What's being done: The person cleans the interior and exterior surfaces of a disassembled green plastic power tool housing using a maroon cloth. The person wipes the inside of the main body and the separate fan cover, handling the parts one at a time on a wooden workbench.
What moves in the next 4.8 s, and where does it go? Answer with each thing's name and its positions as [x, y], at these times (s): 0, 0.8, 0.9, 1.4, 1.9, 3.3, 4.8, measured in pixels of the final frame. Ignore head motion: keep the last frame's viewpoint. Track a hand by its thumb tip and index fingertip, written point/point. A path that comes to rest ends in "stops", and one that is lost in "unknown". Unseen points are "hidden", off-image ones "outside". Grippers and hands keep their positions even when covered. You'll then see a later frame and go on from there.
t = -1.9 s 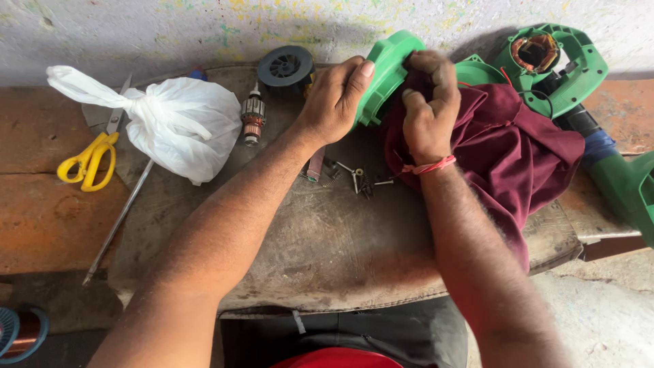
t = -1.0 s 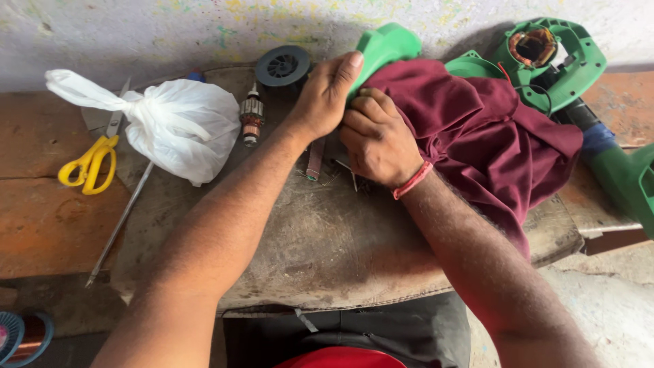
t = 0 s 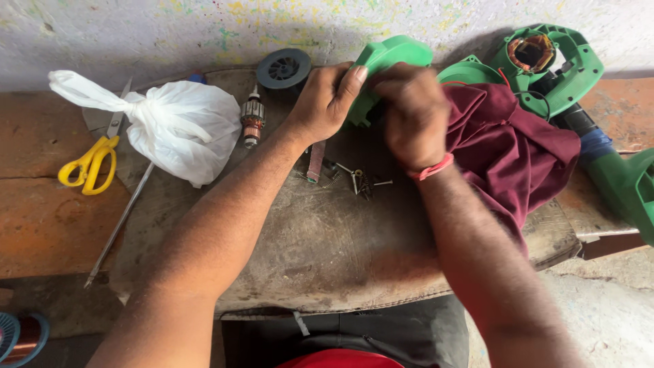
green plastic blower housing: [384, 67] [378, 79] [381, 77] [369, 79] [375, 80] [370, 93] [343, 62]
left hand: [361, 71]/[362, 89] [365, 79]/[357, 94] [370, 87]/[362, 89] [359, 97]/[351, 95] [360, 106]/[355, 107] [368, 117]/[348, 100] [331, 80]/[339, 70]
right hand: [404, 99]/[386, 84] [407, 98]/[402, 83] [418, 93]/[412, 73] [408, 94]/[401, 70] [421, 78]/[426, 55] [394, 62]/[391, 44] [486, 56]/[482, 43]

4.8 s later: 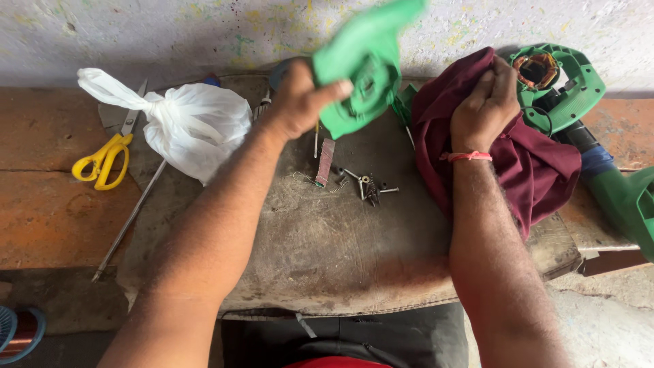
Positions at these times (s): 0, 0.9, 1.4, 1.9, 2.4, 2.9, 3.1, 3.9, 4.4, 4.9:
green plastic blower housing: [360, 74] [303, 88] [310, 101] stops
maroon cloth: [501, 153] [489, 147] [497, 152] [532, 142] [568, 132] [554, 207] [552, 208] [596, 174] stops
red test lead wire: [511, 93] [511, 93] [511, 93] [511, 93] [447, 101] [545, 84] [548, 84] [489, 92] [510, 77] [630, 95]
left hand: [346, 90]/[353, 81] [277, 45]/[271, 40] [283, 39]/[273, 20] [303, 49]/[300, 37] [320, 60]/[317, 53] [324, 63]/[323, 59] [326, 65]/[325, 60] [328, 69]/[326, 63] [329, 70]/[328, 65] [332, 70]/[332, 66]
right hand: [495, 71]/[492, 59] [415, 94]/[430, 81] [449, 102]/[451, 91] unknown

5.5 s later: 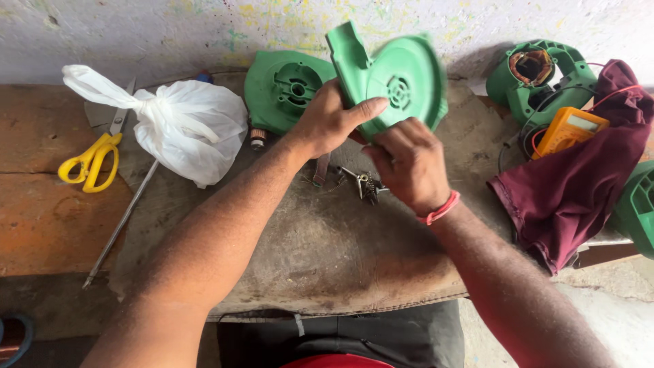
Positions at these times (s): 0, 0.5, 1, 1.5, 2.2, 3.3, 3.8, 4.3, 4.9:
green vented fan cover: [396, 90] [369, 107] [365, 108] [369, 107] [375, 101] [369, 97] [379, 74] [375, 70] [383, 97]
maroon cloth: [572, 182] [567, 192] [557, 163] [444, 144] [486, 99] [453, 118] [447, 123] [450, 125] [455, 129]
left hand: [377, 105]/[375, 98] [341, 83]/[339, 71] [342, 84]/[336, 72] [348, 83]/[338, 72] [354, 74]/[345, 63] [361, 72]/[352, 50] [352, 68]/[356, 44] [356, 67]/[357, 62] [364, 71]/[361, 52]
right hand: [374, 147]/[381, 133] [591, 103]/[602, 95] [570, 116]/[577, 114] [460, 185]/[474, 163] [491, 105]/[514, 113] [390, 96]/[401, 89] [364, 128]/[353, 103] [370, 108]/[365, 75] [395, 105]/[408, 94]

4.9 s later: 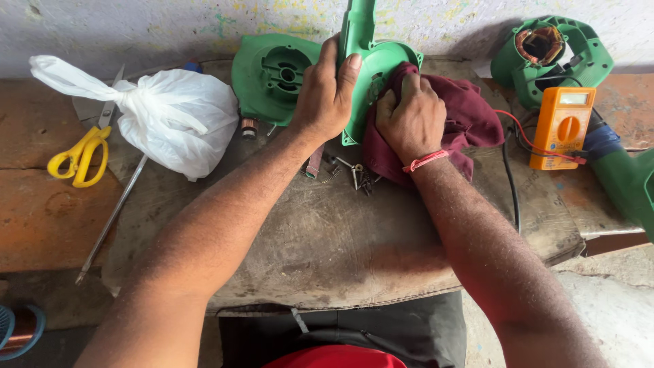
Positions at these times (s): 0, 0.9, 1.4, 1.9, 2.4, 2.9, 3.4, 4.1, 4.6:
green vented fan cover: [375, 84] [376, 85] [380, 58] [376, 85] [374, 83] [376, 66] [376, 81] [378, 94] [369, 65]
maroon cloth: [452, 117] [455, 117] [448, 119] [453, 116] [455, 115] [457, 117] [460, 114] [466, 137] [454, 127]
left hand: [355, 56]/[353, 36] [357, 56]/[356, 37] [354, 54]/[355, 35] [349, 53]/[349, 40] [358, 56]/[352, 30] [357, 57]/[354, 34] [357, 55]/[350, 34] [357, 69]/[349, 57] [355, 59]/[349, 41]
right hand: [389, 92]/[403, 81] [390, 95]/[406, 81] [374, 110]/[355, 87] [383, 128]/[379, 125] [389, 100]/[394, 59] [382, 98]/[375, 76] [393, 92]/[403, 86] [391, 107]/[404, 85] [370, 102]/[369, 73]

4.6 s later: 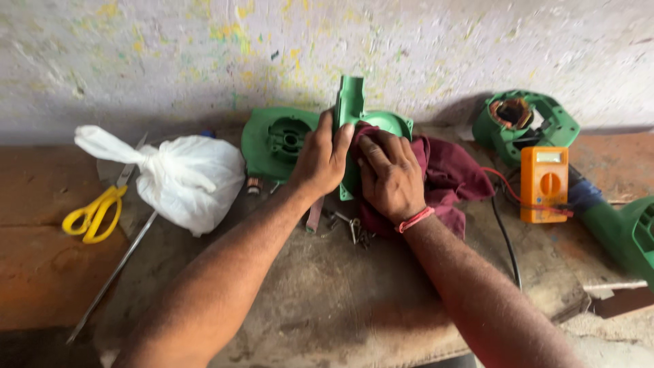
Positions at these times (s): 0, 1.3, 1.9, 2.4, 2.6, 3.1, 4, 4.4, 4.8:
green vented fan cover: [362, 127] [364, 143] [373, 126] [367, 169] [369, 126] [364, 144] [365, 160] stops
maroon cloth: [441, 178] [443, 180] [436, 175] [430, 218] [433, 175] [443, 179] [424, 175] [425, 185] [430, 184]
left hand: [349, 122]/[344, 108] [349, 124]/[347, 109] [346, 123]/[345, 109] [342, 164]/[341, 151] [343, 127]/[344, 117] [346, 124]/[344, 111] [332, 130]/[314, 94] [321, 123]/[310, 98] [317, 124]/[308, 102]
right hand: [364, 158]/[362, 133] [376, 149]/[391, 125] [357, 182]/[342, 155] [351, 213]/[339, 187] [350, 180]/[342, 153] [376, 151]/[393, 139] [445, 128]/[458, 121] [443, 136]/[455, 139] [447, 138]/[456, 143]

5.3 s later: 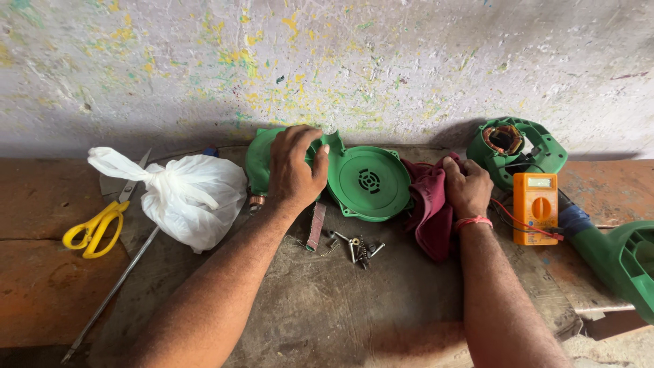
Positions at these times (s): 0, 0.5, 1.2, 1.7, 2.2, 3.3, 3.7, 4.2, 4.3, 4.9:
green vented fan cover: [368, 182] [368, 182] [368, 182] [368, 182] [368, 182] [363, 160] [348, 171] [357, 160] [354, 165] [352, 165]
maroon cloth: [430, 204] [431, 204] [431, 205] [431, 205] [431, 205] [431, 198] [413, 197] [440, 200] [441, 200] [441, 194]
left hand: [324, 148]/[318, 132] [325, 146]/[320, 131] [325, 146]/[320, 134] [326, 147]/[321, 134] [326, 148]/[322, 135] [343, 154]/[340, 127] [347, 141]/[343, 126] [360, 175]/[357, 114] [361, 175]/[353, 120] [352, 158]/[347, 153]
right hand: [448, 158]/[453, 165] [450, 158]/[453, 167] [450, 159]/[452, 168] [450, 159]/[452, 167] [450, 159]/[452, 168] [464, 154]/[466, 150] [430, 159]/[436, 153] [372, 184]/[369, 155] [375, 184]/[371, 154] [371, 204]/[364, 194]

